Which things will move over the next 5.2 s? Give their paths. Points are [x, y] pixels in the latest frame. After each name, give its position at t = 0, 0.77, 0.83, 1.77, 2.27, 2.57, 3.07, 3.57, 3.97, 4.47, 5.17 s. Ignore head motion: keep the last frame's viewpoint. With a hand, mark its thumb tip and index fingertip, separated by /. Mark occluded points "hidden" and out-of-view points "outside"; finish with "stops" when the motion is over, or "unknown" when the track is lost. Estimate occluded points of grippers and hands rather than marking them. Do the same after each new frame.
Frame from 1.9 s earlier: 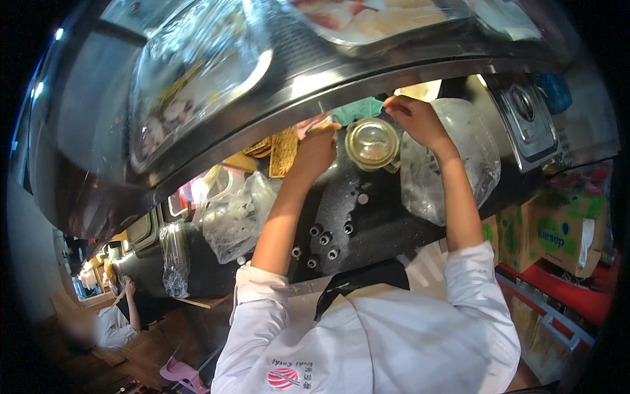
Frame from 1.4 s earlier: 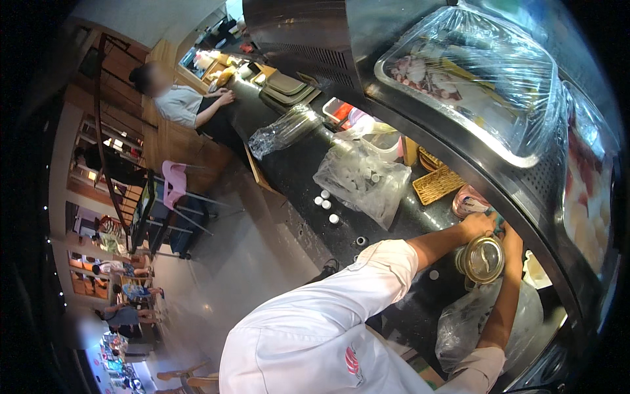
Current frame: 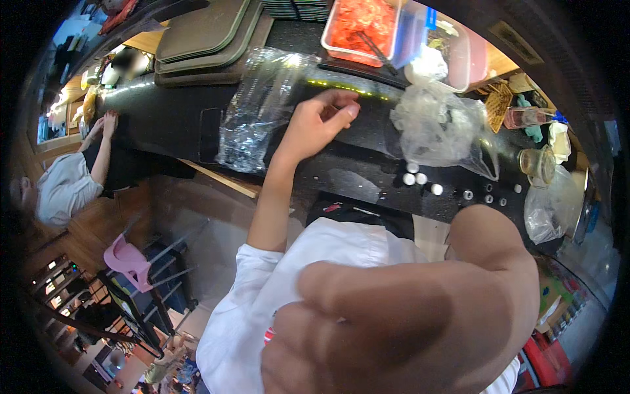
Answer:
black square dish: hidden hidden hidden [297, 55] [367, 121] [358, 116] [330, 98] [315, 80] [320, 77] stops
black square dish: hidden hidden hidden [293, 55] [368, 123] [362, 121] [358, 117] stops
black tongs: [377, 52] [377, 52] [377, 52] [377, 36] [371, 45] [378, 51] [368, 49] [399, 47] [383, 30] [374, 33] [379, 34]
left hand: [356, 108]/[355, 95] outside outside [274, 54]/[277, 56] [358, 118]/[353, 116] [349, 109]/[344, 109] [313, 86]/[326, 84] [292, 77]/[313, 69] [297, 78]/[313, 71] [297, 74]/[315, 66] [299, 72]/[317, 69]
right hand: [254, 330]/[237, 314] [391, 88]/[399, 63] [396, 85]/[401, 62] [375, 45]/[379, 45] [371, 51]/[375, 49] [372, 45]/[378, 42] [369, 55]/[370, 49] [386, 43]/[396, 46] [379, 26]/[383, 26] [373, 32]/[374, 31] [368, 33]/[372, 32]

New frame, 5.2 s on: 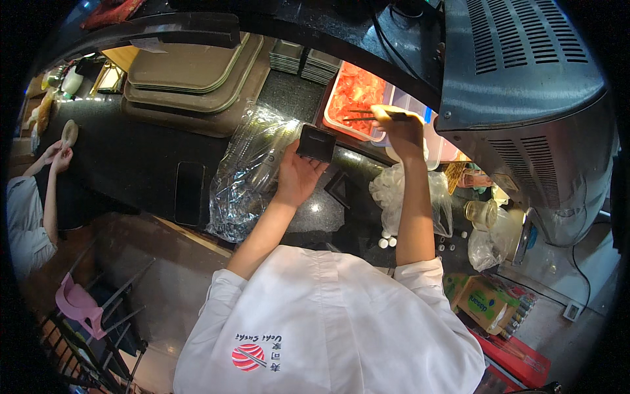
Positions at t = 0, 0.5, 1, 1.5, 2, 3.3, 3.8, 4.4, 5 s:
black square dish: [316, 144] [314, 141] [320, 127] [329, 108] [327, 108] [345, 100] [351, 96] [354, 102] [346, 101]
black tongs: [379, 116] [374, 115] [377, 119] [389, 117] [409, 133] [416, 148] [395, 139] [409, 143] [414, 142]
left hand: [295, 140]/[311, 137] [290, 137]/[308, 135] [306, 118]/[314, 118] [319, 95]/[334, 108] [322, 104]/[322, 104] [331, 95]/[327, 89] [329, 99]/[338, 90] [328, 106]/[341, 98] [322, 102]/[335, 96]
right hand: [370, 113]/[370, 110] [370, 112]/[369, 107] [366, 116]/[371, 110] [402, 116]/[397, 110] [419, 132]/[413, 129] [416, 133]/[403, 129] [401, 135]/[390, 132] [406, 139]/[398, 135] [406, 137]/[401, 132]

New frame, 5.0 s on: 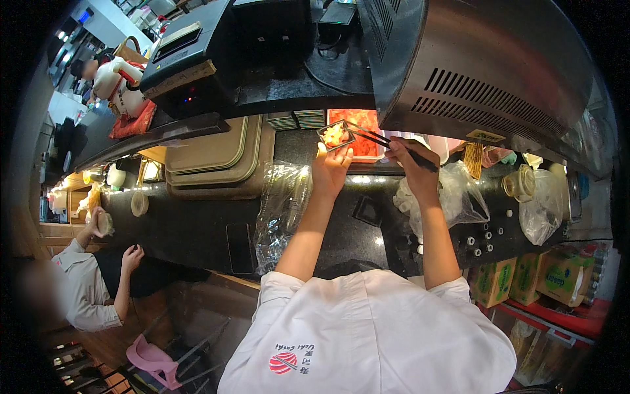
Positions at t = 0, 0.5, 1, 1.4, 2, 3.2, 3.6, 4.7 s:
black square dish: [336, 136] [330, 139] [327, 146] [343, 197] [339, 194] [335, 202] stops
black tongs: [392, 146] [380, 153] [384, 152] [381, 145] [388, 142] [357, 155] stops
wasabi piping bag: hidden hidden hidden hidden hidden [417, 152] [417, 152] [479, 211]
left hand: [320, 144]/[333, 134] [315, 147]/[329, 140] [327, 154]/[335, 147] [335, 192]/[342, 187] [339, 189]/[334, 184] [336, 233]/[326, 225] [326, 303]/[331, 303] [393, 264]/[392, 255]
right hand: [392, 145]/[389, 142] [388, 148]/[382, 150] [404, 150]/[398, 146] [395, 143]/[392, 138] [393, 137]/[394, 137] [461, 156]/[457, 152] [436, 138]/[438, 138] [492, 188]/[475, 193]

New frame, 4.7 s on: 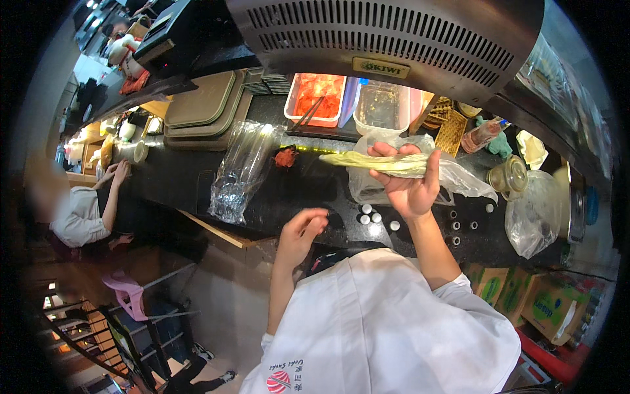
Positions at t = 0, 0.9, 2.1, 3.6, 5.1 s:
wasabi piping bag: [402, 165] [337, 206] [297, 236] [334, 227] [341, 170]
left hand: [319, 221]/[324, 214] [264, 223]/[274, 193] [299, 205]/[287, 177] [336, 197]/[310, 223] [335, 163]/[367, 167]
right hand: [439, 152]/[404, 148] [394, 201]/[344, 161] [320, 231]/[308, 223] [334, 268]/[343, 275] [349, 172]/[355, 161]

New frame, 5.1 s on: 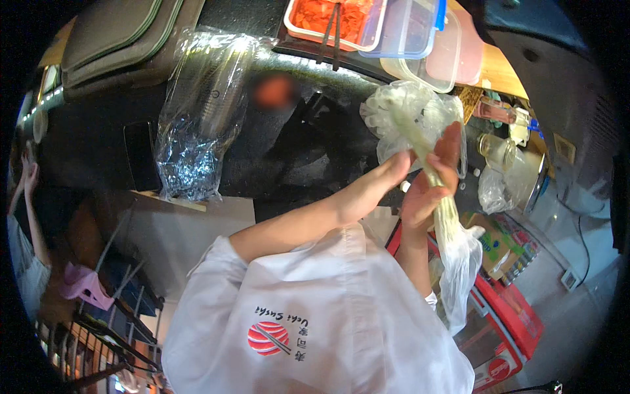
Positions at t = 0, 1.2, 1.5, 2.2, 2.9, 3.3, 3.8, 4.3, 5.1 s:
wasabi piping bag: [438, 192] [406, 158] [393, 146] [382, 141] [379, 144] [375, 147] [386, 160] [309, 233] [212, 307]
left hand: [405, 152]/[426, 152] [433, 193]/[422, 190] [420, 182]/[408, 178] [419, 192]/[408, 186] [423, 205]/[404, 201] [419, 214]/[401, 207] [424, 231]/[412, 224] [350, 218]/[327, 219] [223, 300]/[215, 296]
right hand: [442, 192]/[429, 154] [430, 133]/[406, 149] [411, 120]/[391, 142] [379, 111]/[369, 134] [370, 109]/[363, 135] [365, 110]/[359, 135] [376, 122]/[363, 140] [374, 212]/[376, 176] [222, 320]/[218, 313]

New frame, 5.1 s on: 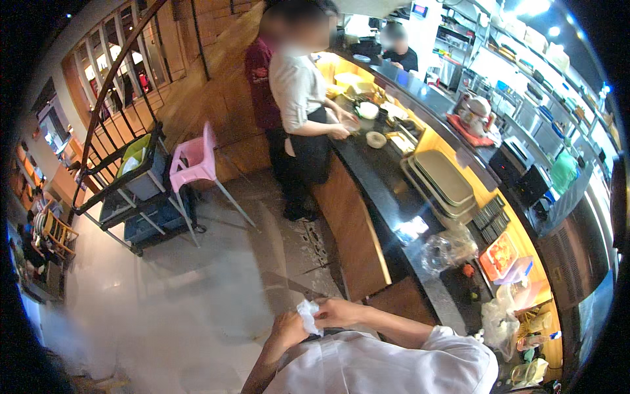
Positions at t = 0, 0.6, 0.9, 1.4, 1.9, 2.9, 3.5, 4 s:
wasabi piping bag: [308, 315] [206, 305] [161, 281] [149, 271] [150, 271] [135, 259] [140, 247] [125, 269]
left hand: [314, 326]/[307, 318] [213, 312]/[199, 296] [172, 293]/[168, 288] [161, 277]/[160, 275] [158, 277]/[156, 280] [147, 253]/[148, 251] [146, 256]/[147, 261] [131, 267]/[130, 270]
right hand: [315, 325]/[312, 321] [204, 310]/[204, 310] [154, 264]/[157, 267] [146, 263]/[146, 265] [149, 270]/[151, 269] [135, 253]/[132, 258] [138, 241]/[136, 245] [126, 267]/[122, 270]

